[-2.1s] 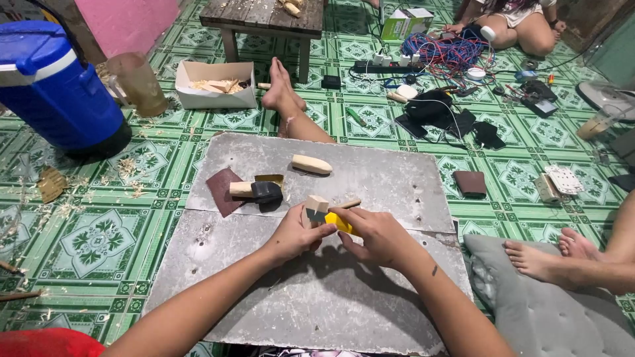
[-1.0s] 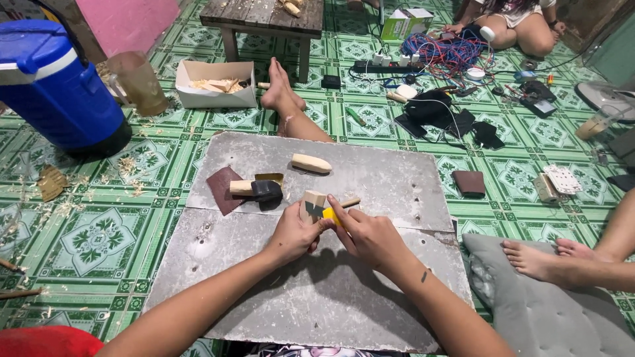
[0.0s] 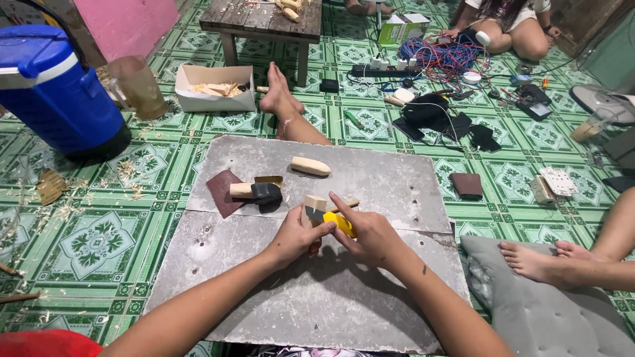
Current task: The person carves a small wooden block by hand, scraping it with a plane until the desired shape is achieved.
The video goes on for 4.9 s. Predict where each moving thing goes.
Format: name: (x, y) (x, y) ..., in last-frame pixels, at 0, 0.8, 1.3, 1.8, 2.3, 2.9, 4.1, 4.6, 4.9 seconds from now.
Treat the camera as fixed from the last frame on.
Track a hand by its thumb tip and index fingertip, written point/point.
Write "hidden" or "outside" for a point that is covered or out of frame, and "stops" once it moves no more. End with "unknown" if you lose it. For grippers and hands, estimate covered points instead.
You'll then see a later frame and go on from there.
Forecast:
yellow utility knife: (334, 221) (332, 222) (332, 221) (332, 219) (331, 220) (331, 221) (324, 213) stops
right hand: (334, 230)/(329, 192) (336, 228)/(324, 194) (333, 232)/(327, 189) (332, 227)/(323, 196) (329, 227)/(323, 194) (335, 230)/(326, 195) (329, 223)/(323, 193) (330, 226)/(322, 193) (336, 221)/(319, 202)

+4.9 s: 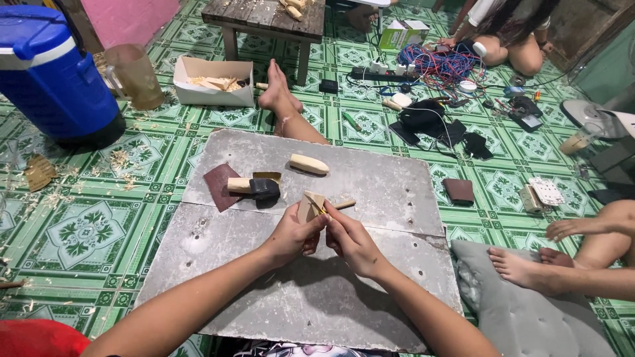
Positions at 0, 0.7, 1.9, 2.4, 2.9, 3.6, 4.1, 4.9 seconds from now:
small rectangular wooden block: (310, 206) (318, 219) (314, 214) (323, 213) (319, 209) (318, 203) stops
yellow utility knife: (322, 211) (347, 213) (362, 200) (369, 207) (357, 209) (336, 215) (332, 222) (331, 222)
left hand: (328, 214)/(321, 216) (336, 238)/(330, 219) (323, 229)/(323, 209) (331, 227)/(324, 200) (322, 211)/(312, 195) (319, 228)/(327, 193) (329, 231)/(326, 200) (329, 226)/(325, 201)
right hand: (335, 221)/(319, 201) (328, 223)/(332, 213) (349, 205)/(353, 196) (342, 217)/(348, 203) (357, 215)/(348, 199) (338, 223)/(335, 206) (334, 231)/(328, 212) (334, 229)/(327, 209)

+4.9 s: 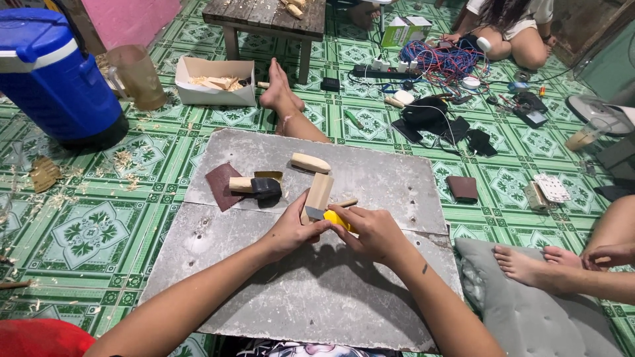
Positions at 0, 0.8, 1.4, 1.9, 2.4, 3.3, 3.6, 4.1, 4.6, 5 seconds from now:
yellow utility knife: (332, 218) (332, 216) (332, 211) (338, 203) (329, 213) (344, 197) (343, 199) (344, 199) (333, 212) (330, 210)
left hand: (330, 223)/(326, 198) (330, 217)/(324, 196) (331, 214)/(322, 203) (329, 215)/(322, 204) (321, 231)/(328, 204) (321, 228)/(323, 206) (324, 221)/(327, 196) (326, 215)/(323, 192) (332, 220)/(321, 211) (330, 217)/(319, 214)
right hand: (336, 226)/(329, 205) (333, 225)/(329, 204) (335, 220)/(332, 197) (339, 213)/(341, 189) (332, 222)/(328, 197) (344, 206)/(343, 182) (343, 207)/(343, 184) (345, 208)/(343, 185) (339, 221)/(331, 194) (338, 218)/(330, 193)

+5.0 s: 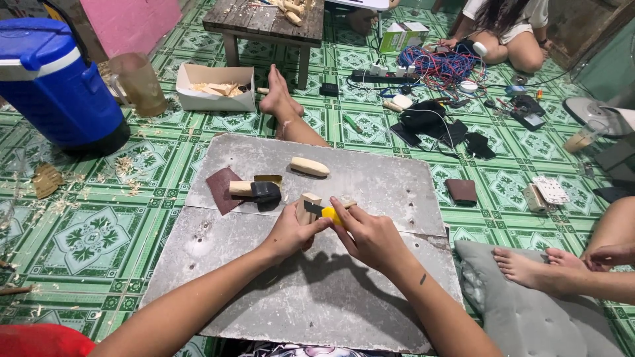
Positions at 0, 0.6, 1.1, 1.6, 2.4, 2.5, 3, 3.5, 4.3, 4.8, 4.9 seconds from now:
left hand: (329, 220)/(318, 218) (327, 207)/(315, 220) (328, 223)/(322, 215) (330, 224)/(321, 215) (333, 219)/(319, 213) (333, 217)/(318, 213) (326, 208)/(313, 215) (330, 223)/(319, 214) (329, 220)/(319, 217) stops
right hand: (337, 222)/(329, 197) (339, 217)/(337, 189) (334, 225)/(327, 200) (333, 225)/(325, 198) (332, 223)/(325, 197) (333, 222)/(326, 196) (334, 216)/(336, 187) (333, 226)/(328, 199) (334, 225)/(326, 199) (340, 217)/(338, 188) (340, 219)/(337, 190)

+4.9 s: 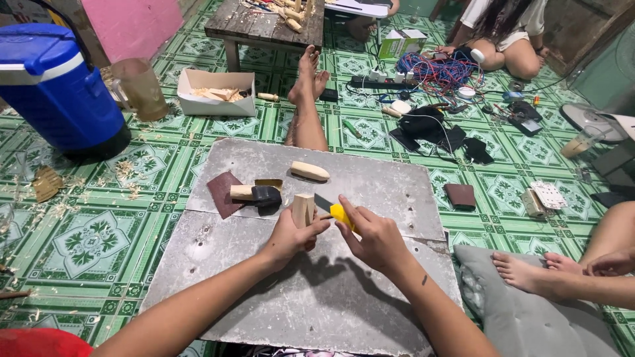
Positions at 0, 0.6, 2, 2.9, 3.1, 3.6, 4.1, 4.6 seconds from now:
small rectangular wooden block: (303, 210) (316, 209) stops
yellow utility knife: (338, 212) (330, 227) (329, 223) stops
left hand: (330, 222)/(315, 216) (333, 236)/(329, 210) (332, 229)/(323, 191) (331, 227)/(322, 189) (329, 219)/(323, 189) (331, 232)/(325, 188) (331, 228)/(323, 189) (331, 224)/(322, 188)
right hand: (340, 224)/(337, 195) (334, 236)/(327, 210) stops

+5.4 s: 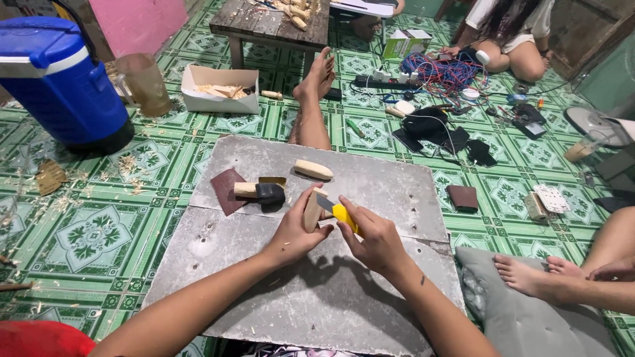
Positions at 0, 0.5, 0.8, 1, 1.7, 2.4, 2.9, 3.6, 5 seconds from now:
left hand: (332, 228)/(322, 183) (329, 230)/(322, 183) (328, 229)/(321, 185) (328, 227)/(328, 192) (333, 231)/(327, 205) (335, 231)/(328, 215) (335, 227)/(322, 219) stops
right hand: (339, 223)/(338, 196) (342, 218)/(341, 194) (342, 220)/(339, 195) (337, 229)/(333, 205) (338, 233)/(329, 211) (335, 233)/(331, 211) (336, 231)/(331, 210) (337, 227)/(334, 204) (337, 230)/(332, 203)

